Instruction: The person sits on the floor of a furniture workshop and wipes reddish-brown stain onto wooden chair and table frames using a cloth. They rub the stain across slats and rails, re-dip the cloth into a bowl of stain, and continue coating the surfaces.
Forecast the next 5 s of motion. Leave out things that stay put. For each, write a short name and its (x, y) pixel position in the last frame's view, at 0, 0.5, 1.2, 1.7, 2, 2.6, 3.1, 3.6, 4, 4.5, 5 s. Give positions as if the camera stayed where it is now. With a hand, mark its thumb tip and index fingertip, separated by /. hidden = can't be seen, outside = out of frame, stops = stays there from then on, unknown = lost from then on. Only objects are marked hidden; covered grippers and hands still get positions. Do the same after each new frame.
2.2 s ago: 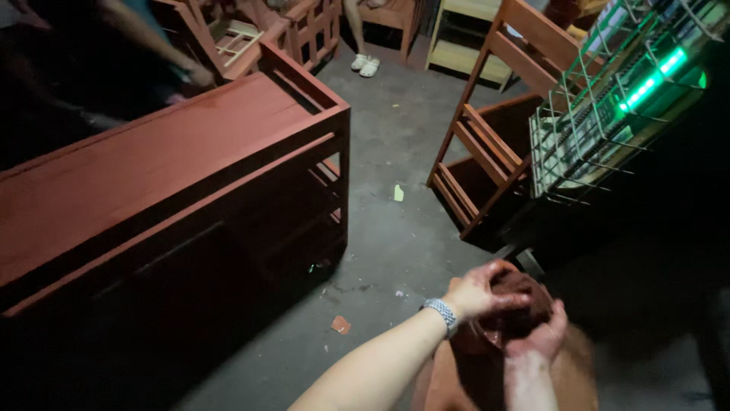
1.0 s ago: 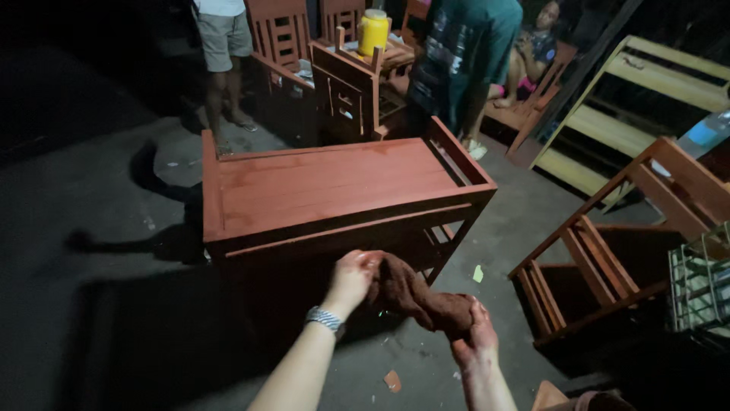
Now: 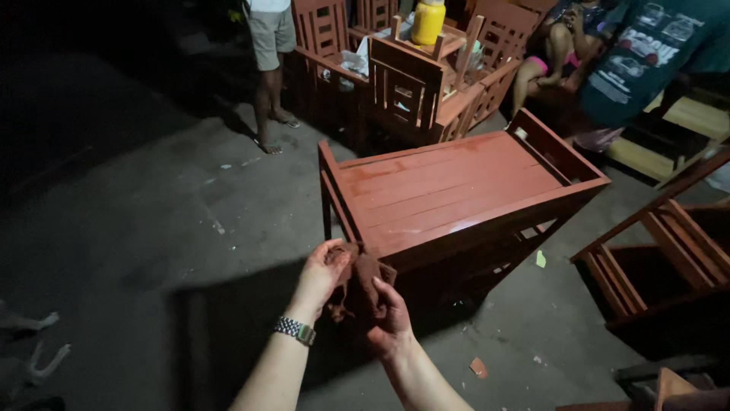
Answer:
brown stain-soaked cloth: (359, 282) (399, 227) (351, 197) (358, 177) (385, 187) (399, 203) (399, 233) (380, 264) (374, 270) (357, 275) (343, 276)
left hand: (346, 255)/(345, 243) (337, 241)/(339, 235) (324, 210)/(326, 209) (322, 182)/(328, 184) (365, 174)/(375, 180) (398, 192)/(409, 195) (392, 216)/(402, 225) (382, 250)/(386, 258) (401, 255)/(409, 267) (405, 259)/(407, 270) (420, 258)/(421, 267)
right hand: (377, 276)/(356, 267) (381, 253)/(398, 226) (345, 219)/(348, 181) (364, 171)/(372, 166) (402, 182)/(399, 178) (398, 200)/(417, 209) (394, 248)/(414, 262) (385, 278)/(402, 297) (376, 255)/(387, 284) (380, 262)/(371, 294) (361, 268)/(348, 294)

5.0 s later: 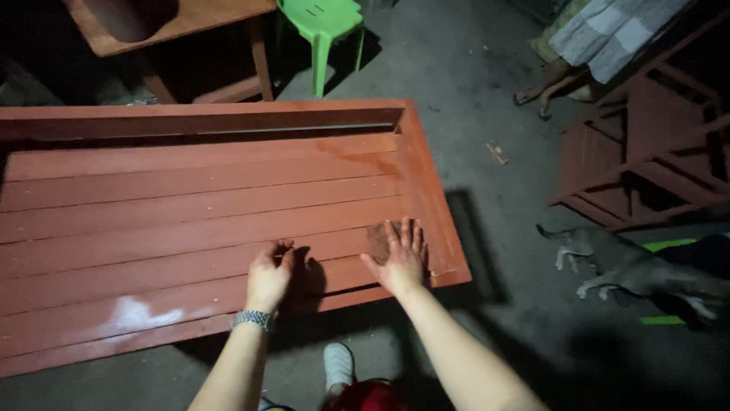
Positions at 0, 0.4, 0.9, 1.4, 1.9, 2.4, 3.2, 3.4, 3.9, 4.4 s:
brown stain-soaked cloth: (391, 245) (327, 281) (379, 268) (332, 279) (417, 249) (279, 281) (265, 266) (345, 226) (331, 225) (325, 229)
left hand: (289, 251)/(290, 243) (237, 267)/(241, 257) (236, 269)/(242, 260) (261, 267)/(267, 259) (267, 262)/(272, 254) (232, 263)/(236, 254) (219, 274)/(219, 263) (220, 272)/(220, 263) (231, 264)/(233, 256) (209, 251)/(213, 242)
right hand: (365, 258)/(389, 221) (294, 298)/(308, 257) (361, 280)/(370, 261) (310, 290)/(316, 271) (405, 245)/(421, 230) (246, 312)/(243, 279) (244, 274)/(232, 253) (325, 244)/(325, 215) (309, 228)/(316, 211) (310, 239)/(314, 234)

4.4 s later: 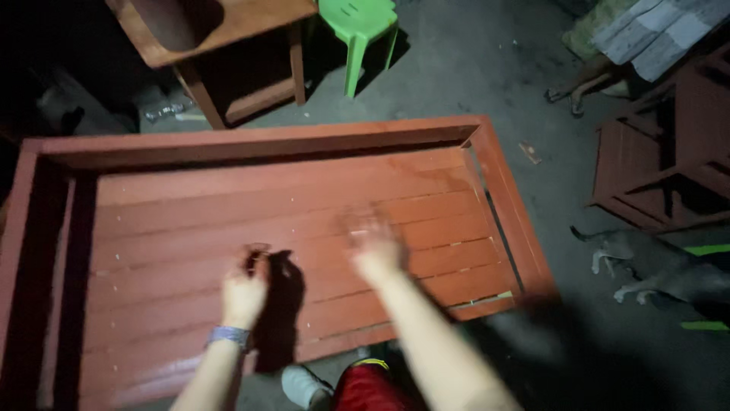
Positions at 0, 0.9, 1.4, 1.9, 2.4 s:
brown stain-soaked cloth: (367, 232) (365, 215) (374, 201) (397, 184) (369, 189)
left hand: (261, 256)/(264, 247) (277, 241)/(276, 232) (288, 242)/(282, 228) (281, 247)/(276, 234) (283, 252)/(280, 241)
right hand: (353, 243)/(356, 237) (356, 230)/(348, 212) (351, 211)/(357, 188) (385, 201)/(387, 176) (350, 196)/(355, 174)

